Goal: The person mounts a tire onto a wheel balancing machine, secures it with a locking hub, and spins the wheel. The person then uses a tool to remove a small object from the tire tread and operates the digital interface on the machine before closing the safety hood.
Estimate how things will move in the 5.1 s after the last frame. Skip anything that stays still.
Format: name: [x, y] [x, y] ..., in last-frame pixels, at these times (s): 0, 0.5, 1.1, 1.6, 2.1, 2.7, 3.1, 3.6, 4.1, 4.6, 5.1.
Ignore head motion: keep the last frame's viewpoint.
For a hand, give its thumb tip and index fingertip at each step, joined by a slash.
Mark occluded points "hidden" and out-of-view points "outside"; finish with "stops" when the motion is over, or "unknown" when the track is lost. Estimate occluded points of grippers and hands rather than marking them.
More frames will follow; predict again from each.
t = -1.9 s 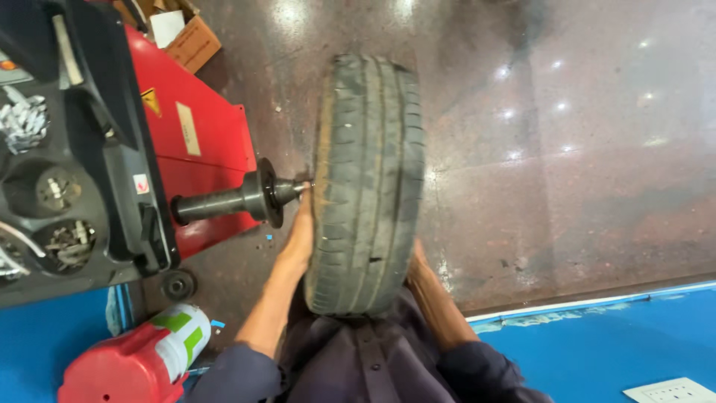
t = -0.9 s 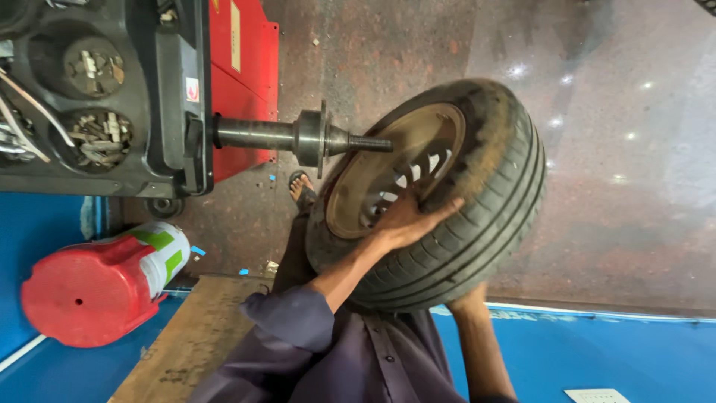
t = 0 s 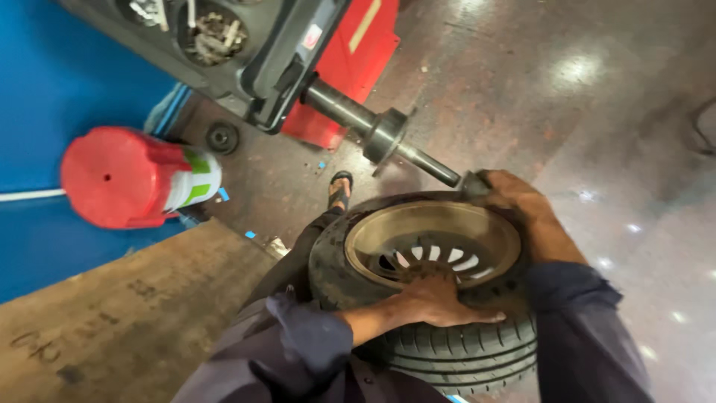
car wheel with tire: [425, 285] [420, 279] [409, 237] [488, 221] [472, 174] [437, 163] [430, 149] [384, 125] [379, 133] [371, 143] [367, 131]
large metal centering cone: [475, 186] [396, 61] [386, 26] outside stops
left hand: [496, 317]/[459, 268] [496, 311]/[473, 265] [469, 257]/[448, 214] [504, 230]/[473, 219] [451, 154]/[441, 161] [403, 131]/[415, 150] [371, 124]/[381, 139] [302, 101]/[326, 111] [301, 86]/[317, 103] [302, 92]/[324, 120] outside
right hand: [469, 193]/[465, 177] [379, 82]/[399, 32] [349, 22]/outside [506, 268]/[503, 264] [475, 202]/[468, 199] [473, 191]/[468, 189] [566, 225]/[572, 221] [176, 50]/outside outside outside outside

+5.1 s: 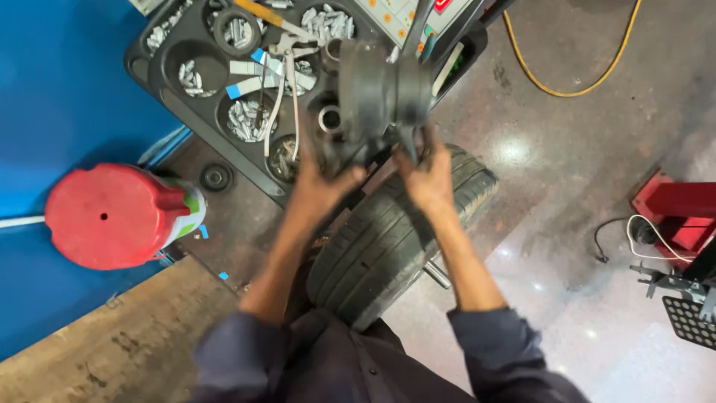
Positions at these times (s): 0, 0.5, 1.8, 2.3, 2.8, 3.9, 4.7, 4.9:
black locking hub nut with handles: [409, 92] [438, 151] [403, 148] [394, 166] [433, 193] [499, 289] [469, 303] [465, 295]
black plastic pressure cup: [360, 95] [287, 73] [272, 80] [270, 80] [270, 80] [270, 80] hidden hidden
small dark centering cone: [333, 53] [333, 53] [333, 53] [333, 53] [333, 53] [526, 287] [465, 300] [459, 296]
left hand: [366, 177]/[308, 121] [322, 105]/[292, 33] [236, 79]/[263, 65] [367, 125]/[402, 136] [425, 155]/[420, 141] [511, 284]/[506, 267] [427, 181]/[399, 175] [440, 197]/[403, 179]
right hand: [397, 152]/[419, 117] [429, 205]/[439, 180] [382, 204]/[393, 180] [387, 223]/[423, 184] [402, 240]/[418, 231] [480, 291]/[481, 294] [462, 302]/[457, 312] [459, 299]/[458, 298]

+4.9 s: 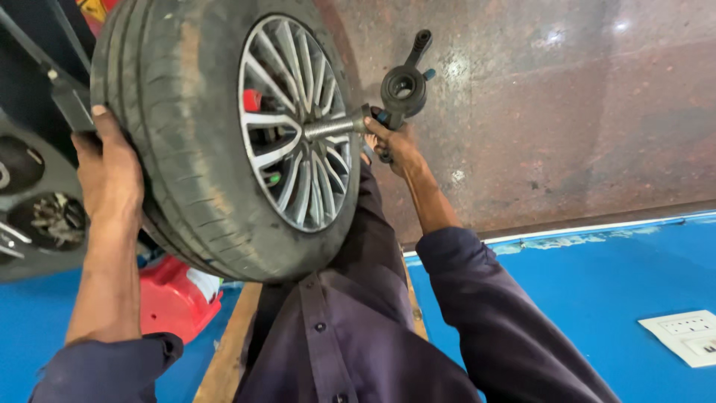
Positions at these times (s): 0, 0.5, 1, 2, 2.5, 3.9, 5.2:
car wheel with tire: [229, 129] [230, 118] [233, 118] [233, 120] [225, 124] [209, 145] [225, 152]
black locking hub nut with handles: [403, 90] [409, 118] [356, 113] [333, 122] [327, 124] [335, 120] [329, 128]
small dark centering cone: [359, 120] [330, 122] [330, 122] hidden hidden hidden hidden
left hand: [95, 106]/[86, 119] [133, 172]/[171, 163] [158, 159]/[201, 146] [143, 166]/[187, 155] [134, 173]/[181, 159] [257, 186]/[127, 157] [252, 153]/[122, 130]
right hand: [368, 120]/[369, 117] [393, 142]/[401, 142] [357, 137]/[374, 133] [338, 155]/[359, 131] [326, 154]/[362, 129] [334, 132]/[346, 136] [312, 52]/[326, 66]

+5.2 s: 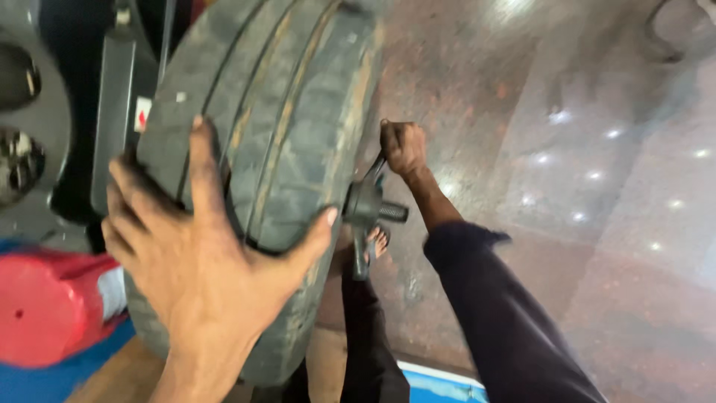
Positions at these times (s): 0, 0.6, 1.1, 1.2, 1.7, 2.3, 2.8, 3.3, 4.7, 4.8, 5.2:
car wheel with tire: [257, 185] [256, 179] [249, 188] [254, 196] [257, 218] [266, 198] [261, 201] [256, 224] [185, 185] stops
black locking hub nut with handles: [364, 205] [364, 193] [357, 195] [361, 200] [371, 208] [381, 189] [373, 200] [381, 211] hidden hidden hidden
left hand: [322, 217]/[188, 120] [355, 83]/outside [350, 101]/outside [327, 188]/[208, 104] outside/[147, 394] [301, 201]/[221, 105] [305, 183]/[231, 82] [184, 325]/[49, 283] outside outside outside
right hand: [386, 129]/[388, 147] [361, 191]/[364, 193] [360, 237]/[358, 246] [360, 225]/[357, 238] [357, 225]/[352, 236] [359, 207]/[353, 222] [357, 217]/[357, 224] [353, 223]/[341, 213] outside outside outside

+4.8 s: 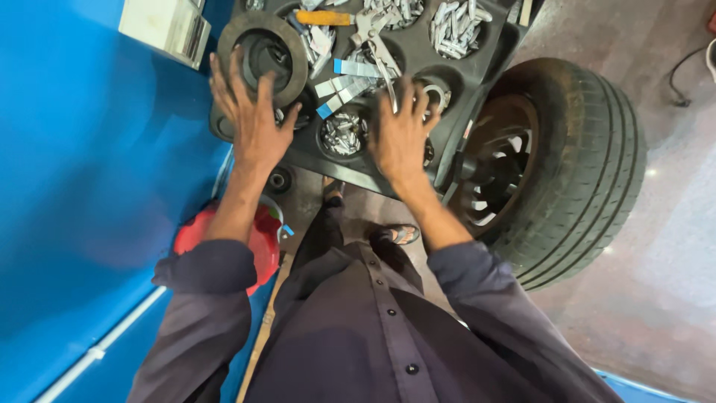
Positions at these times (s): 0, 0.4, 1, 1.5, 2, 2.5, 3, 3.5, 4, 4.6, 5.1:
car wheel with tire: [539, 174] [539, 174] [556, 190] [560, 193] [561, 198] [566, 194] [562, 193] [563, 195] [557, 187] [569, 181] [571, 189]
black plastic pressure cup: [263, 60] [322, 65] [422, 140] hidden hidden hidden hidden hidden hidden hidden hidden
black-handled screwdriver: hidden hidden [618, 262] [580, 282] [585, 275] [575, 281] [550, 278] [597, 285] [602, 246] [578, 281] [619, 261]
left hand: [299, 112]/[276, 84] [330, 106]/[298, 68] [631, 227]/[662, 200] [602, 227]/[632, 202] [589, 226]/[627, 194] [584, 232]/[619, 205] [587, 232]/[618, 208] [577, 240]/[611, 219] [598, 191]/[625, 171] [588, 222]/[616, 203] [583, 231]/[618, 213]
right hand: [376, 129]/[381, 94] [378, 119]/[385, 107] [604, 273]/[619, 263] [566, 286]/[573, 284] [551, 287]/[582, 286] [553, 291]/[571, 287] [540, 292]/[546, 284] [574, 283]/[604, 291] [580, 255]/[600, 253] [559, 288]/[586, 298] [595, 272]/[623, 275]

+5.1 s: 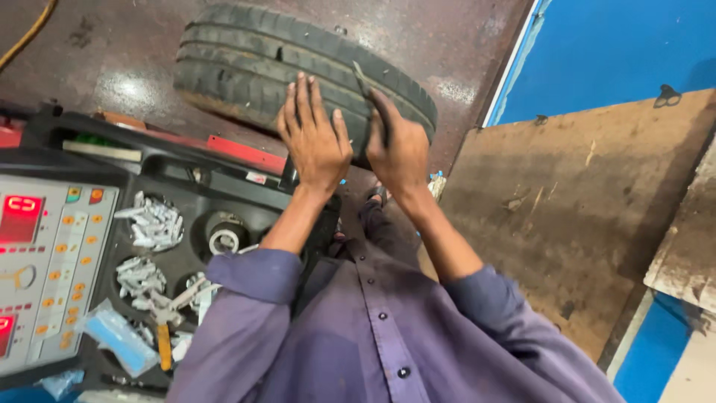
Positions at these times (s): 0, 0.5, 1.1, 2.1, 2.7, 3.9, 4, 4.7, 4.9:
car wheel with tire: [304, 81] [298, 84] [307, 80] [313, 90] [304, 93] [303, 81] [305, 82] [314, 92] [314, 90]
black-handled screwdriver: [364, 85] [365, 78] [386, 96] [399, 136] [364, 103] [385, 90] [388, 90] [394, 96] [400, 96]
left hand: [336, 113]/[310, 80] [289, 86]/[272, 59] [324, 103]/[310, 70] [327, 109]/[315, 82] [309, 101]/[272, 70] [307, 95]/[293, 71] [313, 96]/[300, 71] [338, 112]/[327, 86] [341, 116]/[331, 90]
right hand: [379, 110]/[381, 81] [376, 99]/[372, 80] [378, 127]/[387, 96] [391, 150]/[399, 123] [375, 125]/[371, 103] [384, 109]/[391, 88] [380, 115]/[390, 91] [383, 116]/[395, 93] [394, 112]/[400, 93]

